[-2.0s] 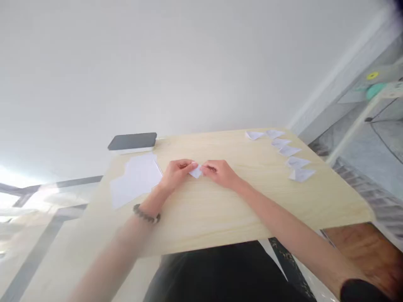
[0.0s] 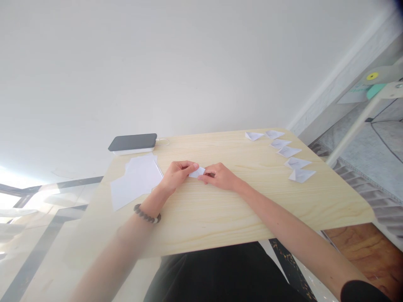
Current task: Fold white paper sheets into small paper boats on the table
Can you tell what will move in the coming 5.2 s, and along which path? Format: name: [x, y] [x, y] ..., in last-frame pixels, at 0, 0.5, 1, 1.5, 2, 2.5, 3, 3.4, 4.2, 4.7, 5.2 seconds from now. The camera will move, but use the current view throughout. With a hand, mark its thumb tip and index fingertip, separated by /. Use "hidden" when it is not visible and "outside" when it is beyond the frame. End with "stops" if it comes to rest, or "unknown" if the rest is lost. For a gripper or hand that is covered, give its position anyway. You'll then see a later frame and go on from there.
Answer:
white folded paper boat: [198, 172] [197, 170] [198, 175] [198, 175] [199, 168] [198, 164] [199, 167] [201, 172] [201, 168] [202, 174] [202, 172]
left hand: [198, 165]/[200, 171] [197, 163]/[198, 167] [199, 167]/[200, 171] [200, 167]/[200, 170] [197, 165]/[198, 162] [200, 171]/[200, 167] [202, 172]/[201, 172] [200, 168]/[201, 169] [203, 176]/[203, 171] [201, 170]/[201, 171] [200, 167]/[200, 167]
right hand: [201, 179]/[206, 184] [201, 177]/[204, 182] [203, 173]/[207, 181] [205, 172]/[204, 178] [207, 167]/[207, 175] [207, 166]/[208, 173] [205, 169]/[205, 172] [205, 169]/[203, 172] [206, 165]/[205, 170] [205, 170]/[202, 170] [206, 167]/[204, 168]

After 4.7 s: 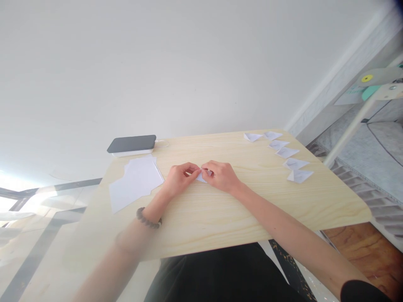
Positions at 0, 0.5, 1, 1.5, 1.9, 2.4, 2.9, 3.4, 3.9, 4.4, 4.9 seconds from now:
white folded paper boat: [201, 175] [201, 173] [201, 163] [199, 166] [200, 165] [201, 163] [200, 165] [200, 167] [200, 170] stops
left hand: [200, 171]/[200, 172] [200, 169]/[199, 169] [193, 162]/[193, 162] [198, 174]/[201, 166] [200, 173]/[199, 169] [196, 170]/[198, 167] [196, 170]/[197, 169] [197, 169]/[195, 163] [199, 173]/[199, 171] [199, 175]/[203, 171] [197, 172]/[201, 169]
right hand: [204, 171]/[201, 171] [205, 168]/[203, 170] [211, 158]/[209, 158] [208, 163]/[204, 161] [210, 161]/[207, 161] [211, 165]/[206, 159] [207, 169]/[204, 170] [205, 169]/[207, 165] [203, 173]/[204, 170] [205, 167]/[206, 167] [205, 173]/[200, 169]

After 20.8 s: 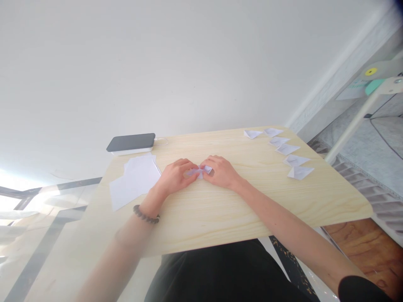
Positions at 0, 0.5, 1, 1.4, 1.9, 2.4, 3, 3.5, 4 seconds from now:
left hand: [197, 174]/[198, 170] [200, 176]/[200, 171] [200, 176]/[200, 170] [195, 170]/[193, 166] [188, 169]/[192, 168] [189, 166]/[193, 167] [197, 174]/[199, 168] [200, 178]/[201, 171] [200, 177]/[200, 171]
right hand: [204, 172]/[202, 170] [202, 174]/[201, 171] [203, 174]/[201, 171] [208, 168]/[204, 168] [208, 166]/[206, 163] [207, 166]/[202, 165] [203, 173]/[200, 168] stops

